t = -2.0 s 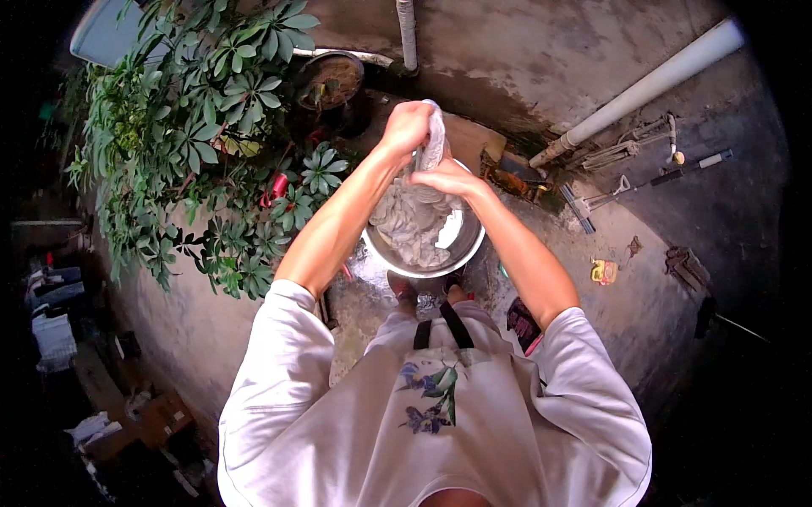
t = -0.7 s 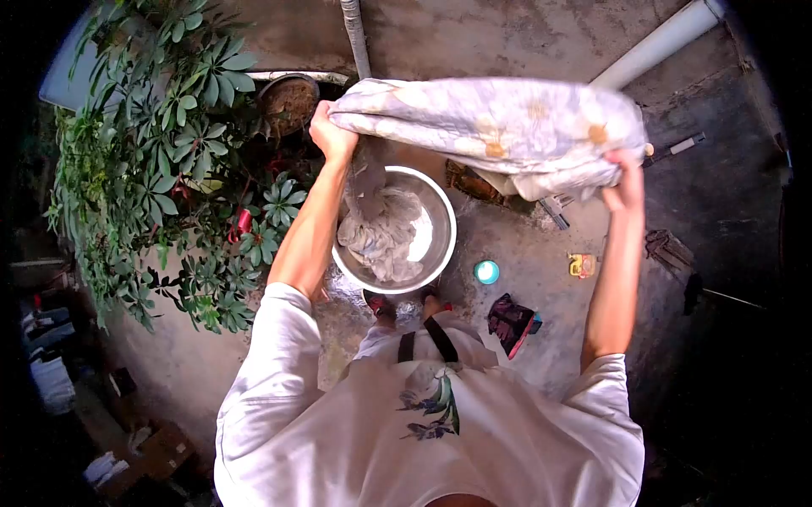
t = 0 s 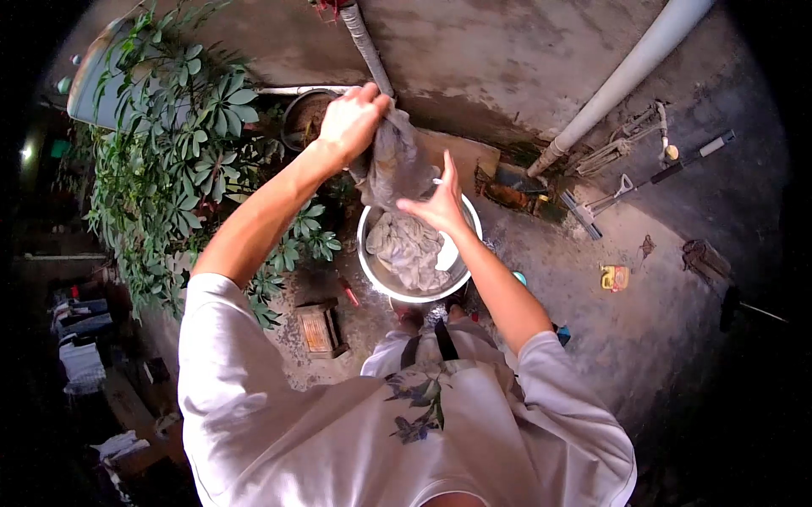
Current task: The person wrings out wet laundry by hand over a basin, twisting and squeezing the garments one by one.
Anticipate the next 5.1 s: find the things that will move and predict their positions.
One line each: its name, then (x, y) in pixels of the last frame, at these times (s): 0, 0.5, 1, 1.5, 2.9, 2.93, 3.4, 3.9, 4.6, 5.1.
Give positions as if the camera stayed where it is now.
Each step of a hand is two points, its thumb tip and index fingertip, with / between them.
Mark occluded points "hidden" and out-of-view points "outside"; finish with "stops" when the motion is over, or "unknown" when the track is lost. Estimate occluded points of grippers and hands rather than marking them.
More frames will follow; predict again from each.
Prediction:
wet lilac floral cloth: (393, 158) (416, 138) (417, 108) (439, 108) (516, 94) (514, 91) (534, 94) (535, 88) (554, 61) (548, 70)
left hand: (378, 116)/(380, 107) (384, 121)/(384, 90) (424, 125)/(410, 102) (419, 75)/(408, 64) (479, 125)/(504, 144) (485, 123)/(510, 136) (491, 87)/(509, 80) (490, 67)/(505, 63) (504, 46)/(514, 48) (512, 55)/(506, 51)
right hand: (402, 205)/(452, 152) (412, 120)/(413, 96) (429, 83)/(424, 56) (438, 149)/(476, 105) (561, 69)/(553, 59) (561, 69)/(552, 59) (582, 101)/(570, 92) (573, 143)/(583, 126) (590, 86)/(596, 65) (602, 83)/(588, 78)

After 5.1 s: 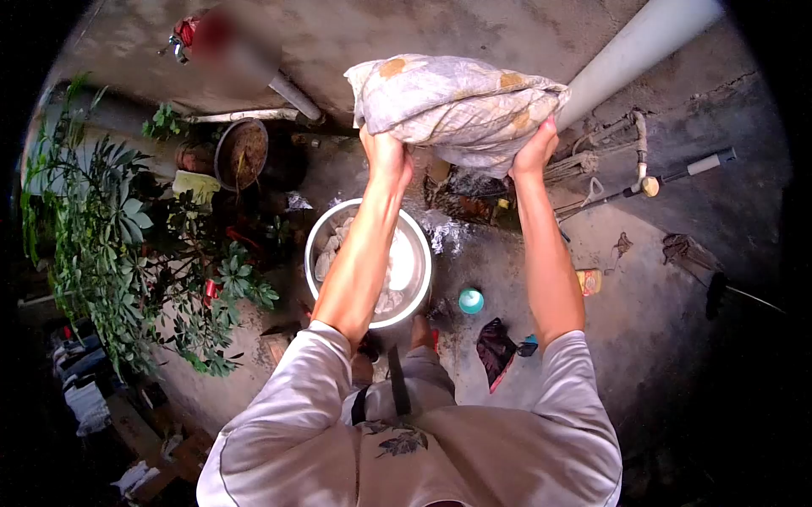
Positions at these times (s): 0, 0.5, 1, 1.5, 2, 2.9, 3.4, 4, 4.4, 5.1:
wet lilac floral cloth: (457, 108) (441, 84) (426, 75) (411, 69) (403, 103) (409, 144) (428, 139) (408, 133) (390, 129) (398, 104)
left hand: (390, 103)/(389, 90) (432, 90)/(423, 74) (439, 85)/(420, 66) (427, 81)/(405, 58) (331, 92)/(347, 81) (336, 106)/(382, 103) (369, 115)/(414, 128) (345, 118)/(381, 100) (326, 113)/(361, 93) (362, 78)/(361, 70)
right hand: (547, 115)/(527, 103) (531, 92)/(487, 97) (501, 72)/(446, 97) (487, 73)/(438, 89) (486, 79)/(455, 87) (475, 153)/(470, 143) (478, 132)/(465, 99) (463, 139)/(442, 85) (419, 114)/(398, 73) (441, 129)/(453, 97)

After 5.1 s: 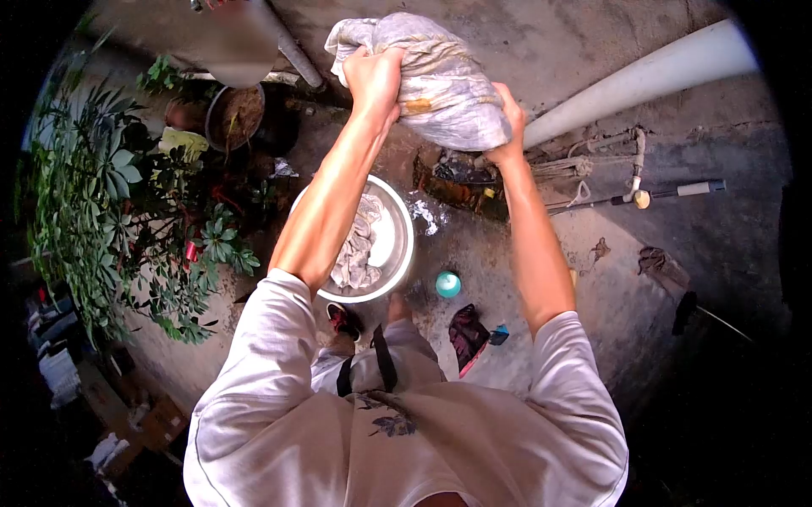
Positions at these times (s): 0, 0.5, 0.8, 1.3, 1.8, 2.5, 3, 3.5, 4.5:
wet lilac floral cloth: (429, 82) (433, 97) (425, 100) (388, 131) (406, 155) (415, 137) (420, 116) (404, 114) (425, 155)
left hand: (399, 51)/(398, 43) (392, 65)/(393, 61) (341, 66)/(370, 53) (332, 81)/(370, 75) (389, 105)/(411, 107) (404, 71)/(427, 75) (384, 79)/(388, 60) (351, 93)/(362, 75) (344, 227)/(395, 205)
right hand: (464, 114)/(482, 86) (474, 119)/(482, 92) (457, 146)/(511, 84) (474, 115)/(411, 114) (436, 83)/(412, 88) (470, 46)/(434, 62) (495, 167)/(459, 162) (481, 128)/(468, 116) (465, 135)/(414, 128)

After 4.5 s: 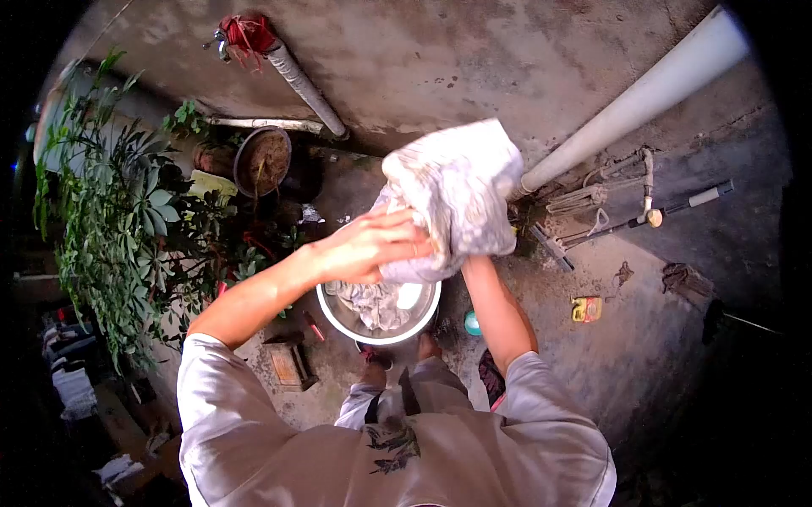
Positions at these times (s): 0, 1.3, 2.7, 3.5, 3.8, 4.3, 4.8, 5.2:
wet lilac floral cloth: (450, 200) (369, 249) (311, 318) (368, 282) (353, 289) (344, 278) (385, 260) (419, 220)
left hand: (382, 269)/(428, 247) (318, 255)/(321, 245) (357, 331)/(358, 308) (350, 271)/(358, 257) (365, 273)/(371, 261) (359, 318)/(374, 305) (404, 259)/(404, 237) (423, 233)/(433, 224)
right hand: (485, 179)/(438, 175) (408, 250)/(403, 211) (268, 296)/(264, 272) (368, 298)/(360, 258) (385, 301)/(361, 255) (363, 258)/(357, 252) (407, 214)/(392, 199) (419, 234)/(460, 199)

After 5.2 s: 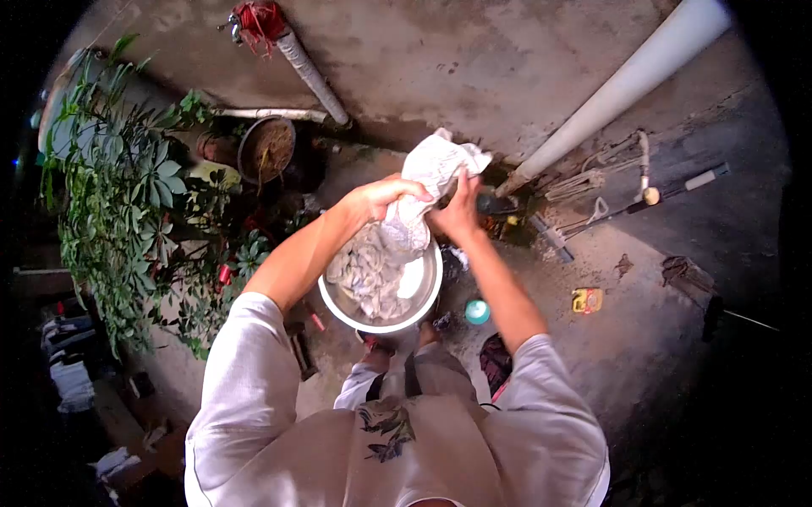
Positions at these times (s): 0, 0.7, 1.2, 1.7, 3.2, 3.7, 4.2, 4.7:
wet lilac floral cloth: (421, 188) (418, 188) (427, 187) (429, 204) (422, 210) (438, 186) (441, 191) (400, 199)
left hand: (425, 197)/(435, 191) (444, 182)/(429, 159) (446, 185)/(435, 168) (440, 207)/(442, 196) (419, 209)/(437, 230) (433, 213)/(417, 201) (426, 199)/(419, 181) (406, 215)/(418, 191)
right hand: (421, 205)/(461, 168) (455, 157)/(444, 138) (458, 180)/(445, 152) (439, 186)/(409, 166) (431, 178)/(438, 176) (455, 179)/(448, 167) (457, 195)/(460, 189) (425, 176)/(417, 166)

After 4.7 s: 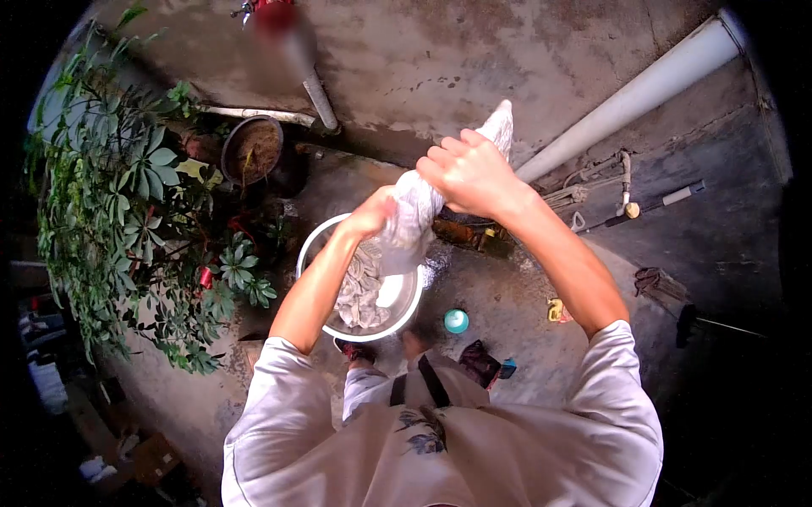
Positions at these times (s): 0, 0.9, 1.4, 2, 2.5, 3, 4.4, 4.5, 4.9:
wet lilac floral cloth: (419, 203) (430, 229) (435, 214) (460, 199) (443, 239) (438, 201) (331, 217) (326, 218) (325, 227)
left hand: (425, 218)/(431, 197) (436, 225)/(455, 244) (420, 240)/(438, 253) (440, 213)/(432, 186) (427, 201)/(427, 184) (418, 218)/(410, 196) (325, 229)/(324, 186) (296, 243)/(311, 192) (243, 249)/(278, 221)
right hand: (447, 182)/(441, 172) (463, 184)/(490, 173) (456, 182)/(456, 169) (487, 203)/(488, 187) (447, 226)/(448, 227) (446, 201)/(443, 190) (380, 198)/(395, 177) (371, 190)/(384, 165) (335, 159)/(324, 141)

